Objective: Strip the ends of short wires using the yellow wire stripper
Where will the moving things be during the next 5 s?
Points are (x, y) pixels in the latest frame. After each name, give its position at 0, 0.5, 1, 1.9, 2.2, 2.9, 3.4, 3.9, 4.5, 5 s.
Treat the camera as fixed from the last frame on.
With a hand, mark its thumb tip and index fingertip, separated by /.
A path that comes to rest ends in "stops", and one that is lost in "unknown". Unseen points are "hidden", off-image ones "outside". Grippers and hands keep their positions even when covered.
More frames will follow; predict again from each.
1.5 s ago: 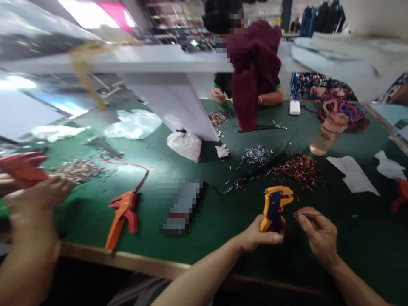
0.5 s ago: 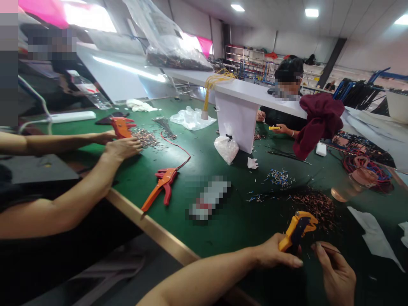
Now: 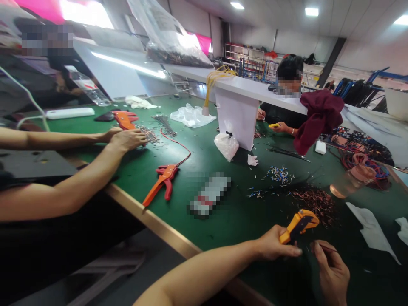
yellow and navy wire stripper: (296, 228) (296, 219) (300, 228) (299, 230) (302, 229) (301, 232) (302, 234) (303, 233) (298, 228) (291, 219)
thin black wire with blue-white tip: (333, 250) (344, 251) (345, 258) (340, 260) (338, 255) (340, 266) (336, 265) (335, 262) (340, 262) (344, 262)
left hand: (303, 255)/(292, 252) (301, 255)/(303, 241) (302, 269)/(306, 249) (309, 262)/(296, 256) (309, 259)/(298, 253) (305, 270)/(307, 256) (308, 271)/(306, 259) (309, 266)/(299, 260) (306, 262)/(304, 253) (297, 253)/(303, 242)
right hand: (314, 245)/(312, 247) (327, 243)/(324, 245) (325, 247)/(320, 250) (319, 248)/(315, 252) (319, 245)/(316, 247) (317, 247)/(312, 248) (313, 247)/(308, 249) (314, 243)/(307, 244) (318, 243)/(311, 243) (318, 242)/(315, 245)

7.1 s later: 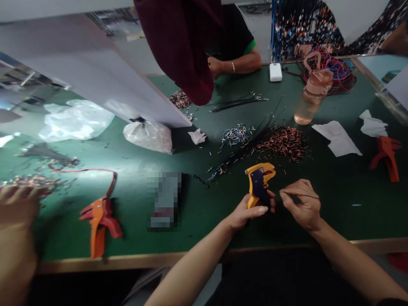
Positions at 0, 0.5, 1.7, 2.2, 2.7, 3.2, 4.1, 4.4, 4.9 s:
yellow and navy wire stripper: (258, 184) (260, 187) (259, 187) (263, 190) (262, 192) (259, 191) (248, 180) (249, 180) (264, 188)
thin black wire with blue-white tip: (310, 196) (309, 191) (310, 181) (310, 180) (309, 180) (309, 180) (307, 191) (313, 193) (318, 213)
left hand: (264, 212)/(273, 197) (267, 213)/(274, 200) (259, 217)/(275, 202) (262, 223)/(277, 207) (265, 220)/(275, 211) (267, 214)/(263, 216) (257, 206)/(267, 188) (259, 205)/(268, 185) (271, 217)/(277, 197)
right hand: (281, 192)/(279, 196) (282, 190)/(279, 196) (293, 182)/(290, 187) (290, 181)/(287, 183) (290, 181)/(287, 185) (290, 181)/(287, 185) (280, 188)/(277, 191) (284, 187)/(282, 191) (285, 195)/(282, 199)

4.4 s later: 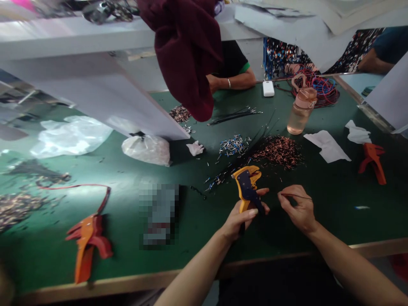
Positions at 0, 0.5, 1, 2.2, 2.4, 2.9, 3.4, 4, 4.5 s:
yellow and navy wire stripper: (247, 188) (261, 195) (258, 197) (250, 192) (256, 195) (263, 201) (262, 204) (259, 205) (245, 192)
thin black wire with blue-white tip: (307, 198) (312, 216) (311, 215) (307, 196) (314, 186) (308, 187) (305, 187) (304, 188) (311, 188)
left hand: (256, 212)/(265, 193) (268, 223)/(274, 204) (269, 220)/(268, 213) (258, 220)/(269, 202) (259, 225)/(272, 209) (263, 232)/(277, 218) (265, 231)/(274, 224) (264, 230)/(270, 227) (255, 216)/(265, 207)
right hand: (280, 193)/(278, 198) (281, 201)/(279, 205) (280, 203)/(277, 207) (279, 193)/(278, 198) (295, 184)/(293, 187) (288, 186)/(287, 189) (287, 187)/(286, 191) (286, 189)/(285, 193) (289, 186)/(289, 194)

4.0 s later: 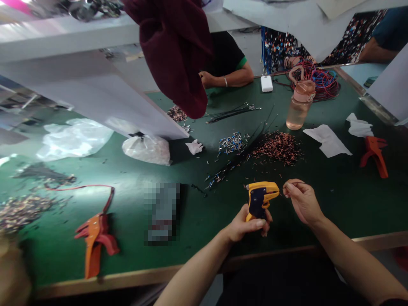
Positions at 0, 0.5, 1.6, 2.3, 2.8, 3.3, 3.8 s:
yellow and navy wire stripper: (258, 201) (244, 189) (259, 192) (255, 193) (247, 187) (260, 196) (261, 200)
thin black wire with blue-white tip: (302, 184) (310, 184) (309, 215) (310, 220) (313, 196) (308, 185) (301, 185)
left hand: (263, 226)/(269, 223) (253, 212)/(263, 204) (267, 216)/(274, 197) (268, 211)/(266, 212) (253, 212)/(265, 199) (260, 226)/(275, 214) (264, 228)/(270, 221)
right hand: (284, 185)/(283, 189) (288, 182)/(287, 190) (277, 197)/(273, 200) (273, 201)/(271, 207) (284, 190)/(284, 195) (285, 184)/(285, 188) (281, 186)/(283, 191)

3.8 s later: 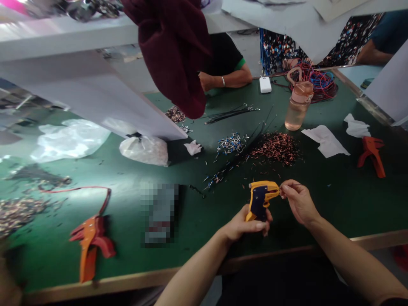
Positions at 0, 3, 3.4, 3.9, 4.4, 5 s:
yellow and navy wire stripper: (259, 201) (229, 182) (231, 183) (226, 182) (230, 183) (194, 242)
thin black wire with blue-white tip: (300, 185) (272, 208) (275, 212) (276, 221) (274, 218) (260, 286)
large flat white tissue: (326, 141) (326, 141) (326, 141) (320, 138) (326, 146) (263, 206)
left hand: (263, 228)/(269, 221) (236, 186)/(238, 176) (241, 196)/(246, 187) (230, 202)/(245, 190) (237, 201)/(250, 188) (187, 289)/(222, 252)
right hand: (280, 186)/(281, 191) (259, 207)/(254, 189) (260, 208)/(255, 204) (326, 147)/(324, 139) (327, 141)/(321, 136) (263, 213)/(255, 216)

